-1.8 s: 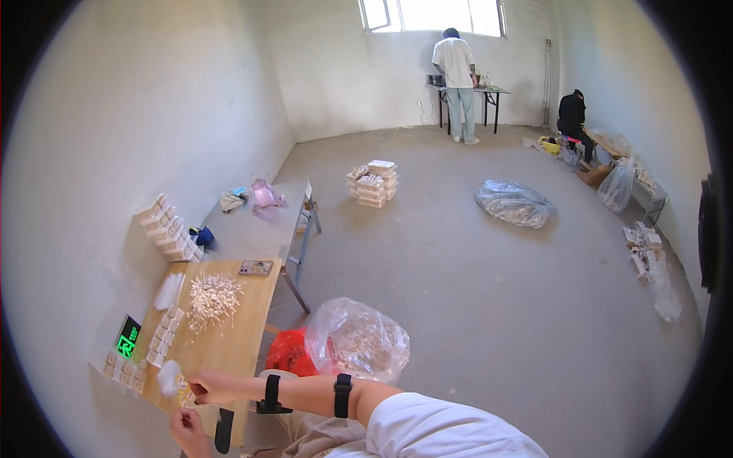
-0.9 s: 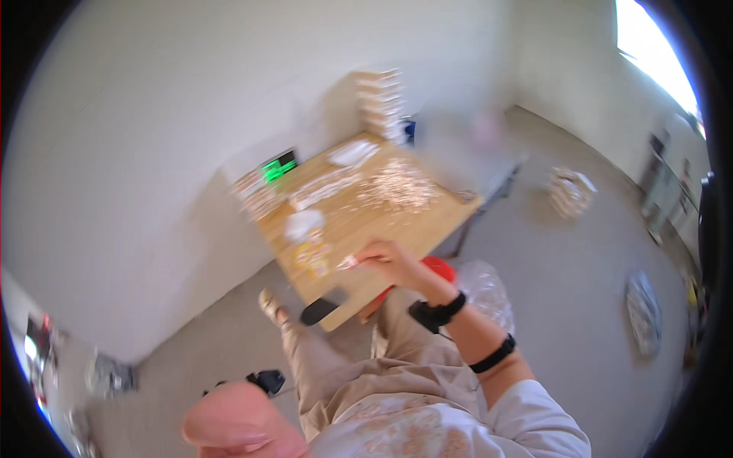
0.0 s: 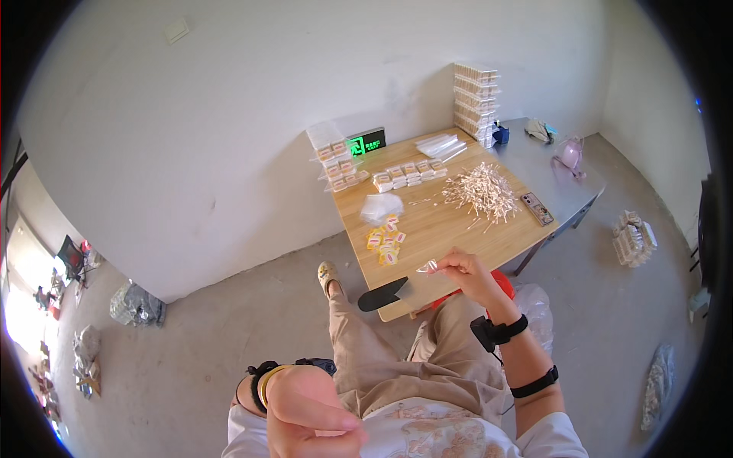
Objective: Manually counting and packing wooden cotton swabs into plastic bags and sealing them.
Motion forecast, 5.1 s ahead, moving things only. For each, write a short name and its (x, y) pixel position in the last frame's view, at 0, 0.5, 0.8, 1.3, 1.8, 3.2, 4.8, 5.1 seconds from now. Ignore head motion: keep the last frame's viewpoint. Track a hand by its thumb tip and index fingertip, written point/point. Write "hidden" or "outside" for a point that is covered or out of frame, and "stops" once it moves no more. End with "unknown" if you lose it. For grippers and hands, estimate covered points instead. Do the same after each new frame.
small clear plastic bag: (417, 278) (413, 277) (399, 282) (399, 288) (394, 280) (389, 317) (402, 301) (423, 291)
left hand: outside outside (400, 276)/(389, 252) (391, 291)/(387, 291) (390, 291)/(379, 276) (399, 326)/(391, 304) (407, 305)/(391, 271) (429, 305)/(418, 272)
right hand: (440, 271)/(433, 270) (434, 269)/(428, 269) (418, 276)/(410, 275) (406, 284)/(407, 282) (406, 278)/(404, 280) (391, 321)/(389, 322) (421, 304)/(417, 307) (436, 288)/(430, 290)

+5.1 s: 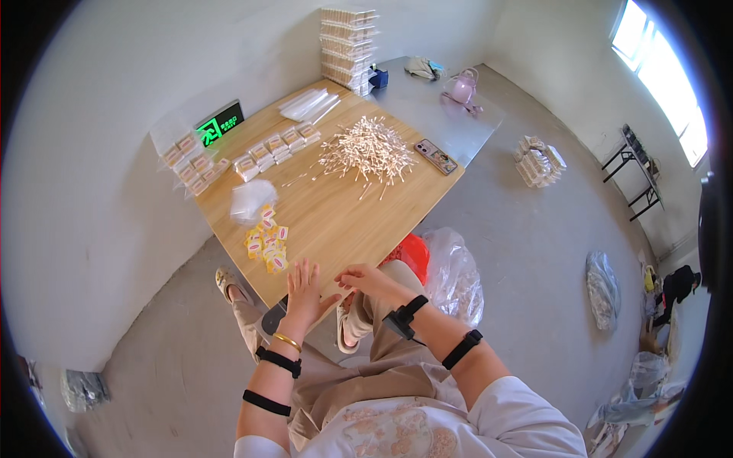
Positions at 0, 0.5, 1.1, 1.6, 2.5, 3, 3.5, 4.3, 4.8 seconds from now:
small bunch of wooden cotton swabs: hidden hidden hidden (380, 146) (327, 198) (327, 198) (322, 203) (319, 207) (310, 212)
left hand: (339, 298)/(314, 264) (347, 265)/(332, 238) (349, 269)/(335, 242) stops
right hand: (340, 280)/(335, 282) (389, 201)/(390, 197) (382, 158)/(386, 134) (380, 149)/(382, 136) (384, 247)/(385, 231) (353, 223)/(355, 224) (333, 216)/(326, 200) (339, 207)/(330, 198) (351, 206)/(353, 202)

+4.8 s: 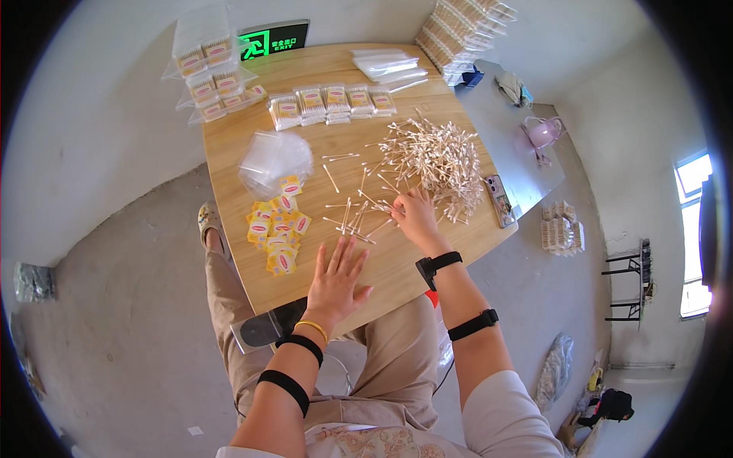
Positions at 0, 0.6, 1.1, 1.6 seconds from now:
right hand: (392, 212)/(396, 209) (341, 194)/(349, 178) (353, 173)/(352, 157) (357, 203)/(355, 201)

